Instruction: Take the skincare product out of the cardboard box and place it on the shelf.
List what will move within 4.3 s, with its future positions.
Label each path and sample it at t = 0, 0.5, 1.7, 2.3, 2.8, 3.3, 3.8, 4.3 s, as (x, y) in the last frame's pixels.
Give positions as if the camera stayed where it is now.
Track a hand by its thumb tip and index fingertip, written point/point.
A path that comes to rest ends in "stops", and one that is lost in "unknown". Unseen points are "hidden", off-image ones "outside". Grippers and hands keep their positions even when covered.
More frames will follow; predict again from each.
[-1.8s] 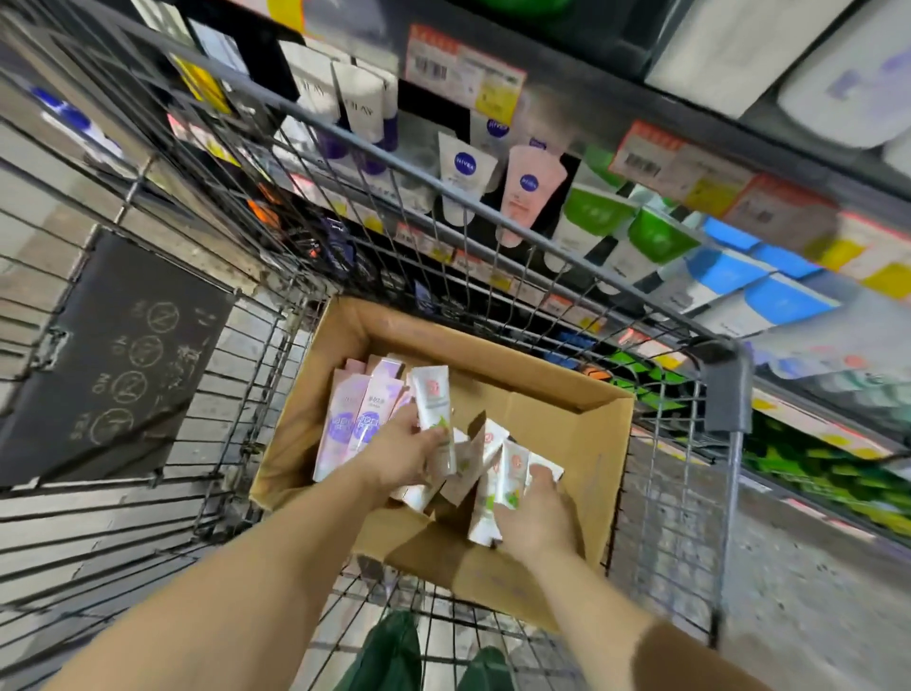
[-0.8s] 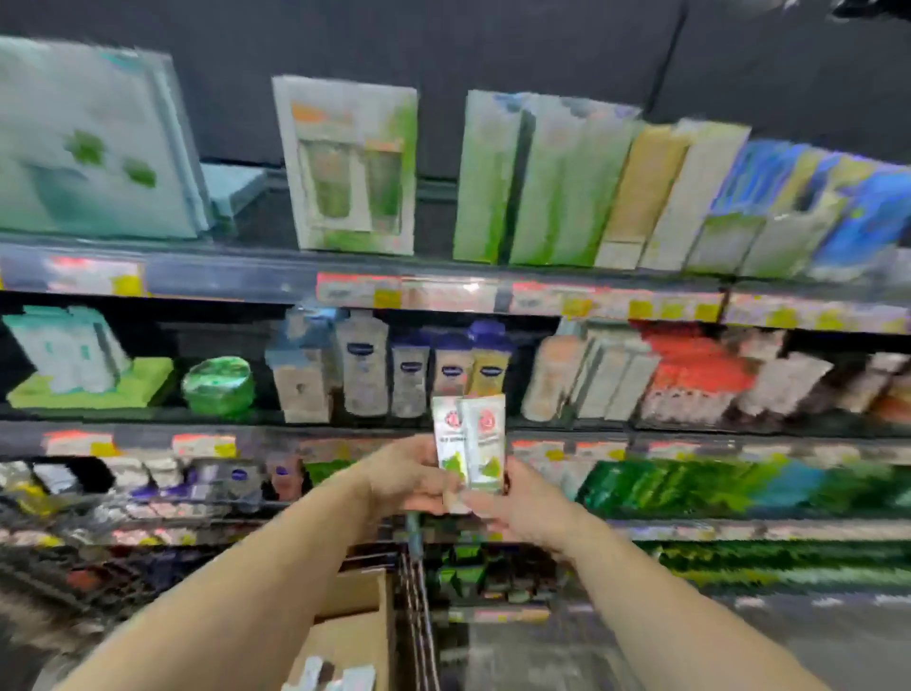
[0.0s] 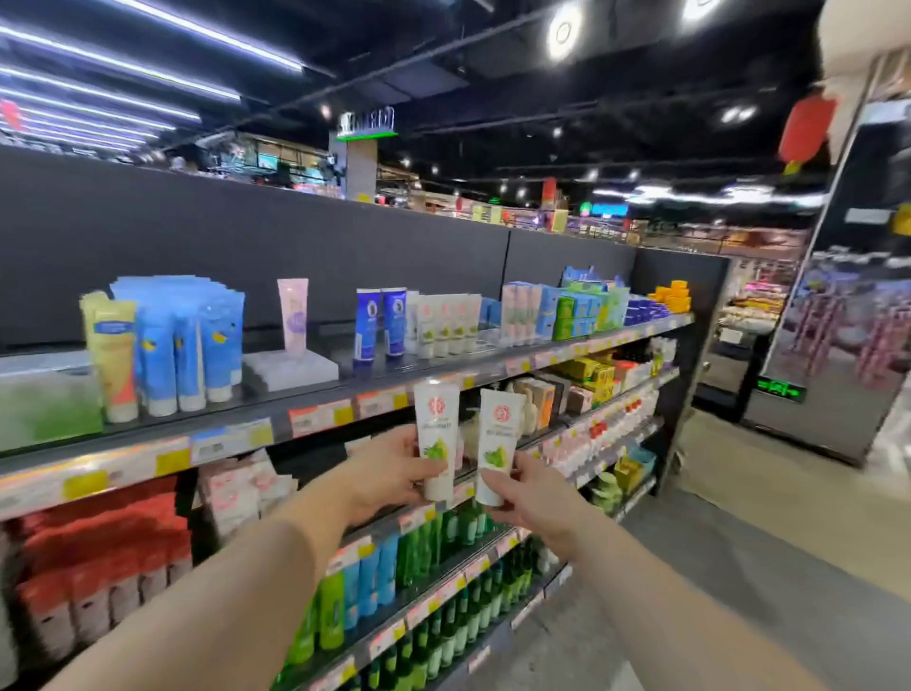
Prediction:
white tube with green leaf print: (437, 437) (457, 323) (465, 320) (469, 305) (454, 313) (442, 329) (440, 330) (463, 321)
white tube with green leaf print: (498, 445) (511, 345) (476, 322) (490, 318) stops
left hand: (443, 467)/(450, 444) (463, 340)/(464, 327) (462, 338)/(457, 324) (467, 324)/(459, 311) (425, 330)/(418, 324) (433, 337)/(418, 326) (436, 345)/(415, 334) (407, 358)/(378, 351)
right hand: (481, 468)/(480, 461) (499, 358)/(501, 354) (481, 338)/(479, 332) (463, 336)/(455, 322) (443, 338)/(442, 329) (436, 349)/(437, 344) stops

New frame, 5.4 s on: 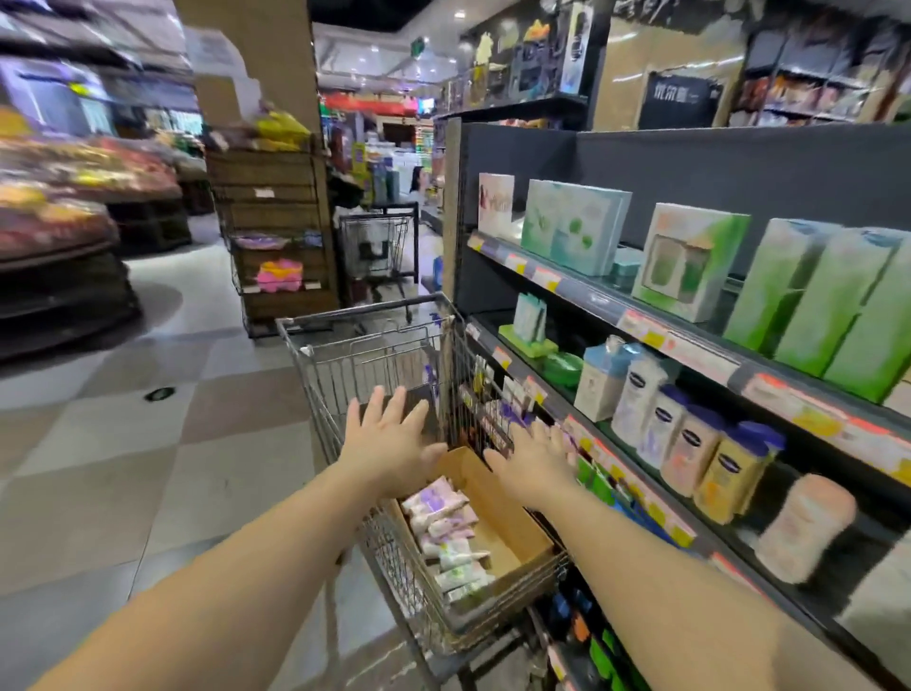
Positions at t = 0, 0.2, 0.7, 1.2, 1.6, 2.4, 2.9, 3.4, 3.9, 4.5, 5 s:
white tube with green leaf print: hidden hidden (460, 566) (460, 566) (460, 566) (454, 518) (456, 506) (548, 459) outside hidden hidden
white tube with green leaf print: hidden hidden (478, 568) (478, 568) (475, 584) (460, 558) (473, 549) (566, 475) outside hidden hidden
left hand: (445, 437)/(425, 393) (458, 404)/(441, 371) (514, 392)/(511, 371) (501, 462)/(512, 443) (464, 506)/(475, 492) (454, 500)/(442, 514) (453, 493)/(456, 496) (527, 462)/(551, 456) outside unknown
right hand: (488, 445)/(514, 419) (486, 417)/(509, 399) (530, 407)/(555, 398) (509, 516)/(538, 520) (465, 591)/(497, 603) (443, 558)/(463, 572) (452, 555)/(461, 566) (539, 486)/(562, 493) outside unknown

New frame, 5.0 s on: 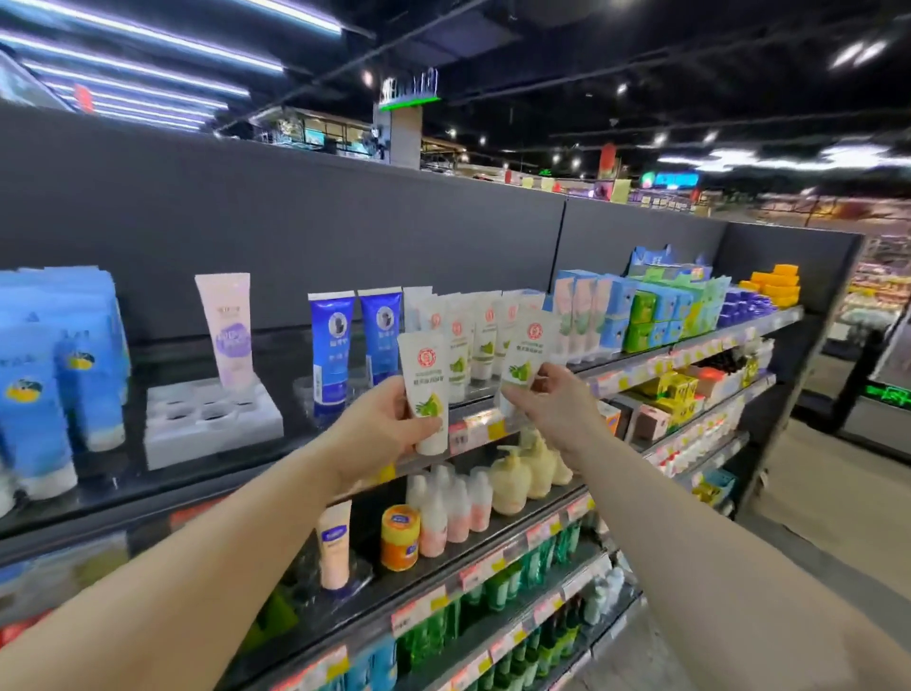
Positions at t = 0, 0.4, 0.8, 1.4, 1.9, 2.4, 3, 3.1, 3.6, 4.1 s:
white tube with green leaf print: (426, 392) (431, 364) (439, 368) (442, 370) (491, 340) (490, 347) (490, 347) (490, 347) (490, 347) hidden
white tube with green leaf print: (524, 359) (503, 329) (493, 344) (488, 346) (551, 312) (510, 339) (512, 341) (517, 344) (517, 344) hidden
left hand: (441, 420)/(440, 385) (457, 385)/(448, 361) (464, 387)/(450, 361) (466, 390)/(452, 363) (513, 369)/(499, 355) (485, 397)/(471, 381) (487, 389)/(467, 368) (483, 388)/(464, 373) outside unknown
right hand: (503, 384)/(510, 370) (480, 364)/(484, 349) (479, 375)/(478, 365) (477, 374)/(476, 372) (522, 327)/(522, 324) (495, 355)/(492, 352) (506, 351)/(505, 344) (517, 348)/(521, 342) outside/(138, 600) unknown

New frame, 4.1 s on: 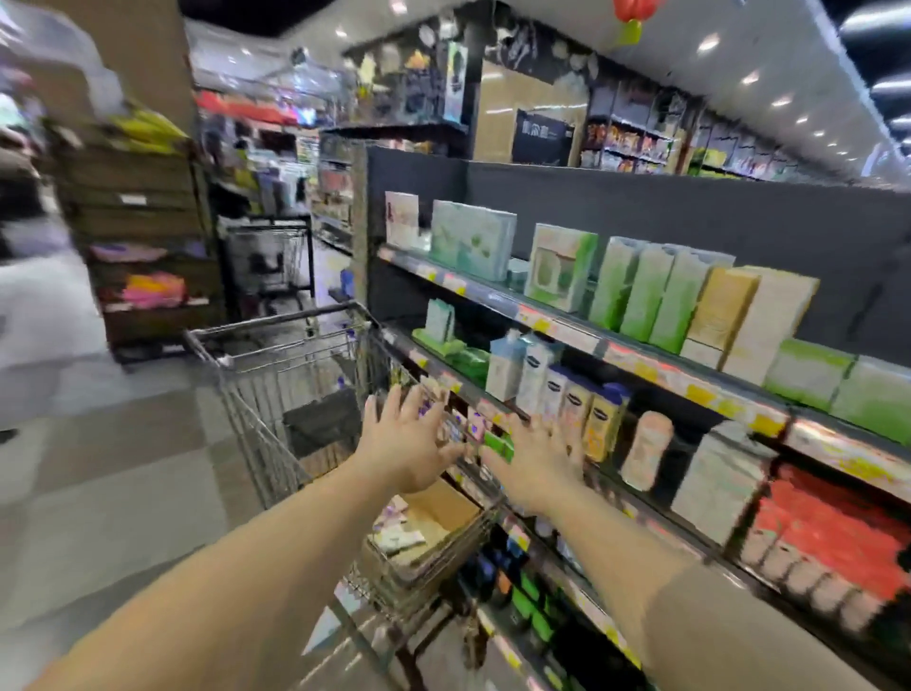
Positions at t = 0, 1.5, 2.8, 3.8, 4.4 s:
white tube with green leaf print: hidden (379, 517) (361, 481) (743, 495) outside
white tube with green leaf print: hidden (396, 516) (382, 530) (839, 554) hidden
left hand: (465, 438)/(442, 396) (381, 471)/(386, 461) (369, 468)/(367, 476) (738, 520)/(739, 517) outside
right hand: (480, 443)/(512, 409) (389, 522)/(401, 534) (362, 536)/(371, 547) (780, 585)/(814, 573) unknown

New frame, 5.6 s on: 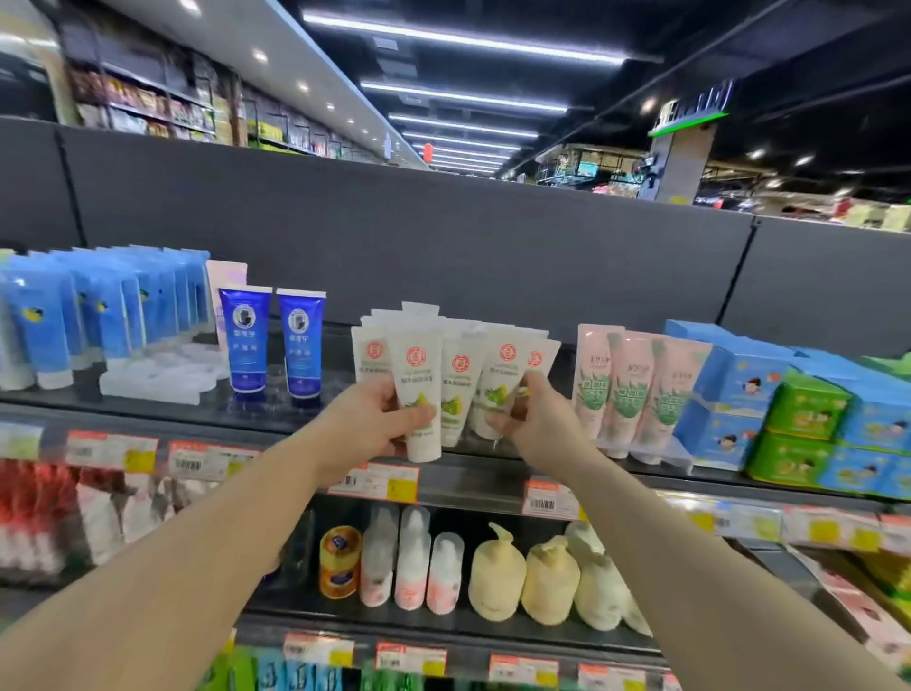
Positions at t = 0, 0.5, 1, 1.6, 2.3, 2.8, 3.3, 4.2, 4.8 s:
white tube with green leaf print: (417, 393) (416, 397) (424, 403) (503, 397) (532, 394) stops
left hand: (432, 412)/(440, 395) (430, 414)/(437, 392) (438, 422)/(443, 401) (507, 402)/(512, 397) (463, 451)/(461, 440) (470, 455)/(461, 423) (405, 468)/(390, 446) unknown
right hand: (488, 412)/(504, 388) (481, 424)/(485, 404) (486, 419)/(501, 418) (489, 435)/(497, 417) (517, 426)/(532, 409) (514, 431)/(532, 416) (467, 449)/(490, 439) unknown

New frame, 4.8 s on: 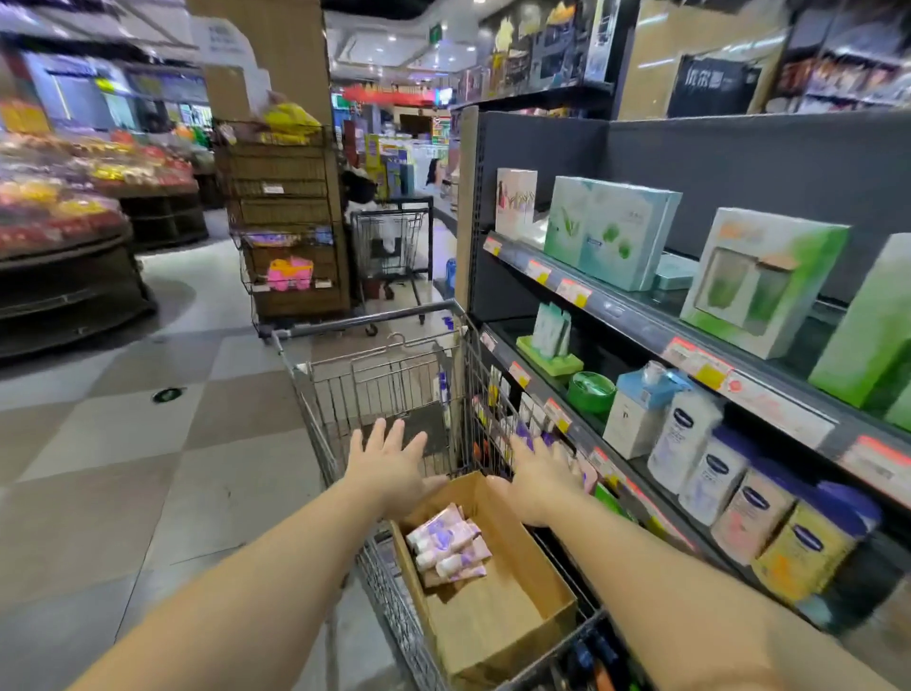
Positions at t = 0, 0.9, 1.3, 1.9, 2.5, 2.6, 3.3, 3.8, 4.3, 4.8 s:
pink tube with purple label: hidden hidden (445, 517) (455, 508) (439, 501) (446, 496) (679, 493) hidden hidden hidden
pink tube with purple label: hidden hidden (464, 558) (464, 533) (456, 555) (469, 541) (829, 626) hidden hidden hidden
left hand: (448, 470)/(423, 425) (451, 485)/(459, 466) (440, 504)/(442, 499) (453, 513)/(455, 516) (438, 506)/(443, 507) (444, 500)/(448, 502) (681, 526)/(688, 524) unknown
right hand: (490, 469)/(517, 427) (479, 517)/(496, 528) (443, 560)/(452, 579) (432, 543)/(450, 545) (431, 555)/(438, 565) (442, 545)/(455, 550) (714, 612)/(776, 625) unknown

